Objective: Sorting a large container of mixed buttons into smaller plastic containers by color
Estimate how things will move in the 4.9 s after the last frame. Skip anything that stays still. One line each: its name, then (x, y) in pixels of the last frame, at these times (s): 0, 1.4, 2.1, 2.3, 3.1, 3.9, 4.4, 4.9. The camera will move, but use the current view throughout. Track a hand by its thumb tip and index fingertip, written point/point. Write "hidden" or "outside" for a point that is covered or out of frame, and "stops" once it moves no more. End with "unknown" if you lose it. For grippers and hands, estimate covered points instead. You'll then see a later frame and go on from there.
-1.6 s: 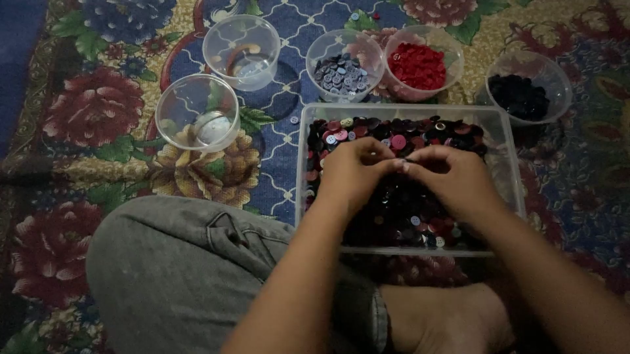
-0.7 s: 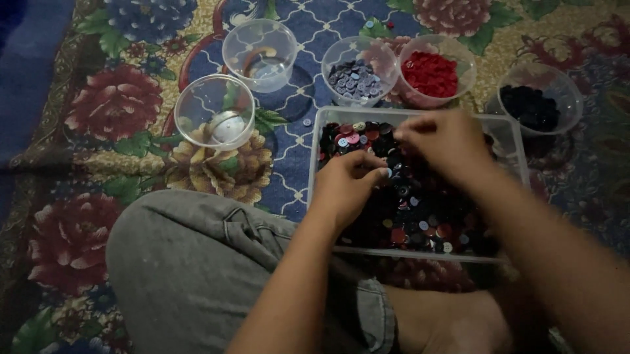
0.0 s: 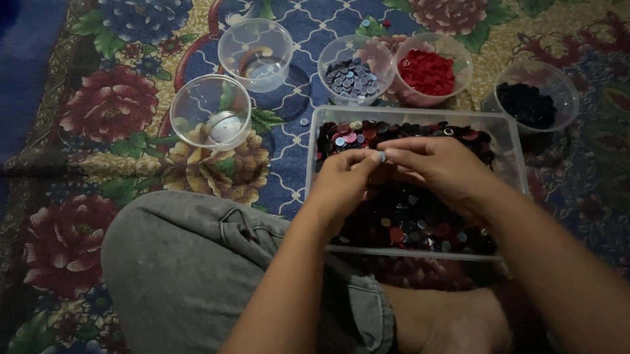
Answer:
large pink button: (406, 146) (406, 146) (351, 137) hidden hidden (393, 163) (393, 163) hidden
left hand: (374, 155)/(376, 158) (341, 146)/(336, 141) (344, 146)/(345, 143) (352, 139)/(352, 131) (363, 83)/(350, 68) (374, 184)/(355, 153) (406, 239)/(359, 196) (365, 153)/(338, 122)
right hand: (388, 153)/(384, 146) (375, 154)/(372, 147) (379, 137)/(378, 122) (380, 166)/(376, 151) (397, 168)/(394, 157) (471, 181)/(485, 195) (424, 217)/(419, 234) (469, 148)/(443, 145)

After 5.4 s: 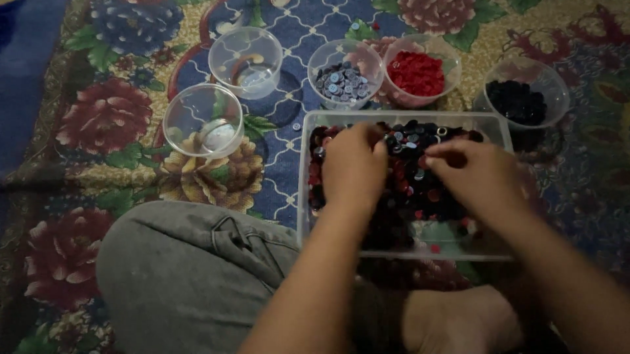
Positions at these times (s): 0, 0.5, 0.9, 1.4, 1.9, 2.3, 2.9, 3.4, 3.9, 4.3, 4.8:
left hand: (377, 146)/(376, 139) (384, 153)/(388, 143) (389, 146)/(382, 145) (341, 94)/(329, 85) (358, 186)/(363, 167) (367, 192)/(361, 176) (379, 204)/(374, 195) (384, 189)/(391, 185) (374, 179)/(373, 180) (349, 125)/(350, 129) (399, 164)/(397, 158)
right hand: (431, 164)/(434, 159) (415, 154)/(413, 147) (389, 93)/(390, 85) (413, 156)/(401, 142) (435, 182)/(433, 166) (432, 192)/(429, 191) (406, 237)/(401, 228) (424, 218)/(420, 212) (411, 108)/(418, 100) (404, 167)/(403, 157) (424, 173)/(426, 168)

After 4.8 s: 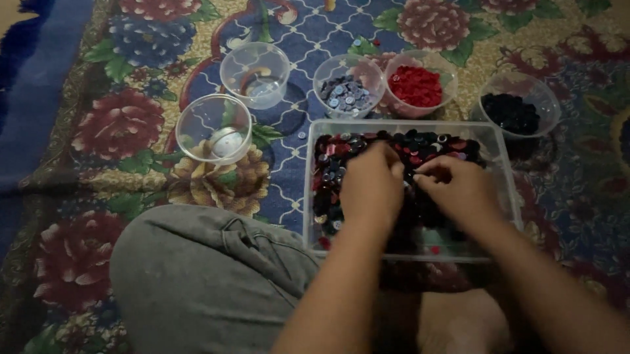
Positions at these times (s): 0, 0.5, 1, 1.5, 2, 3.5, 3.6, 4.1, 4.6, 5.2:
left hand: (398, 172)/(396, 167) (391, 193)/(393, 192) (392, 205)/(394, 197) (378, 149)/(374, 148) (362, 139)/(345, 125) (365, 164)/(365, 155) (367, 162)/(368, 153) (361, 162)/(360, 165) (349, 152)/(341, 152) (369, 143)/(357, 140)
right hand: (422, 182)/(423, 177) (416, 174)/(421, 171) (390, 105)/(395, 87) (402, 193)/(399, 170) (442, 163)/(443, 151) (448, 169)/(449, 157) (449, 172)/(450, 160) (452, 181)/(443, 172) (438, 197)/(429, 188) (424, 197)/(420, 185)

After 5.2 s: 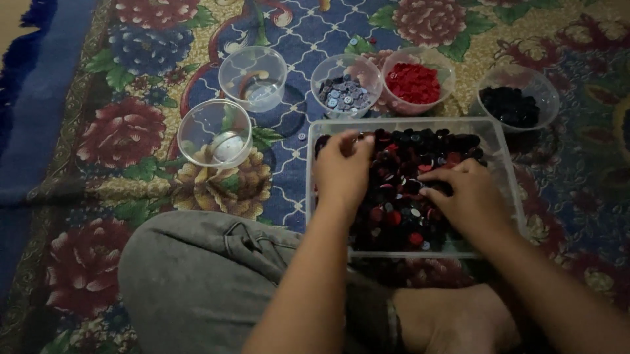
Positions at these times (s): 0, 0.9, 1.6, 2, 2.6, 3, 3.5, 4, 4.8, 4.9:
light blue-gray button: hidden hidden hidden hidden hidden hidden hidden (445, 171) (433, 165) (431, 161)
left hand: (371, 140)/(359, 138) (363, 169)/(355, 166) (353, 175)/(347, 171) (386, 204)/(371, 163) (366, 206)/(365, 190) (377, 193)/(370, 173) (396, 181)/(404, 175) (391, 184)/(391, 183) (333, 85)/(327, 86) (333, 85)/(323, 85)
right hand: (429, 194)/(425, 181) (416, 177)/(424, 174) (377, 95)/(381, 87) (398, 210)/(395, 169) (458, 171)/(461, 163) (452, 173)/(456, 167) (452, 190)/(443, 186) (451, 182)/(453, 173) (438, 170)/(441, 166) (435, 163)/(437, 162)

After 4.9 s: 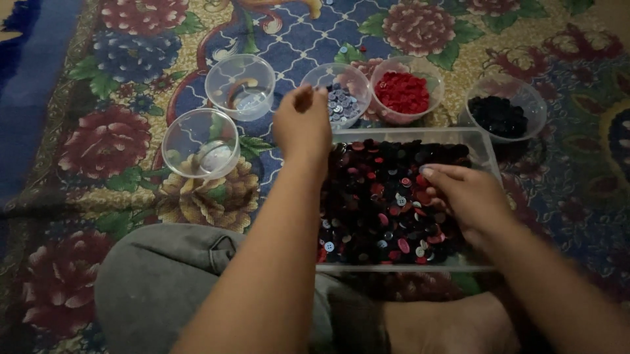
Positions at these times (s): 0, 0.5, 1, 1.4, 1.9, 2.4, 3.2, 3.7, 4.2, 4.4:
left hand: (324, 93)/(314, 92) (324, 159)/(329, 151) (334, 188)/(327, 176) (342, 189)/(337, 177) (352, 183)/(347, 182) (352, 179)/(351, 176) (348, 190)/(347, 195) (321, 102)/(320, 103) (356, 193)/(346, 173) (374, 219)/(361, 209)
right hand: (426, 172)/(429, 170) (402, 97)/(405, 91) (452, 193)/(448, 179) (438, 190)/(444, 182) (442, 187)/(449, 182) (421, 197)/(426, 194) (394, 103)/(392, 115) (413, 141)/(407, 152) (371, 244)/(360, 224) (396, 235)/(408, 230)

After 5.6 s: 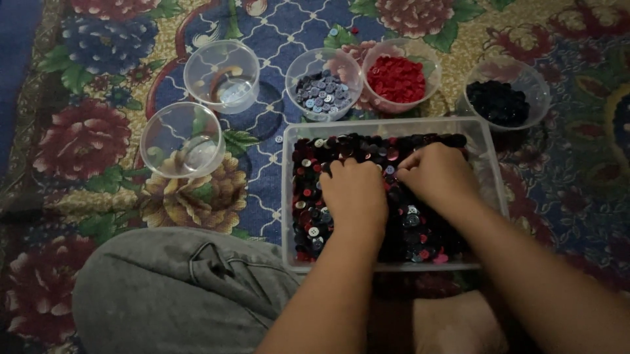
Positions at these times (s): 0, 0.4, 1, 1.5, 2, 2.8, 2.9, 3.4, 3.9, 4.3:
left hand: (364, 181)/(367, 184) (366, 185)/(364, 185) (350, 117)/(343, 117) (368, 158)/(357, 153) (364, 152)/(363, 155) (361, 144)/(358, 143) (372, 157)/(374, 150) (376, 167)/(377, 159) (381, 142)/(373, 142) (341, 72)/(337, 72)
right hand: (408, 175)/(405, 173) (405, 167)/(408, 164) (388, 164)/(391, 153) (395, 159)/(393, 158) (395, 105)/(387, 91) (389, 169)/(389, 162) (390, 171)/(390, 162) (396, 168)/(393, 165) (395, 158)/(390, 154) (387, 154)/(382, 147)

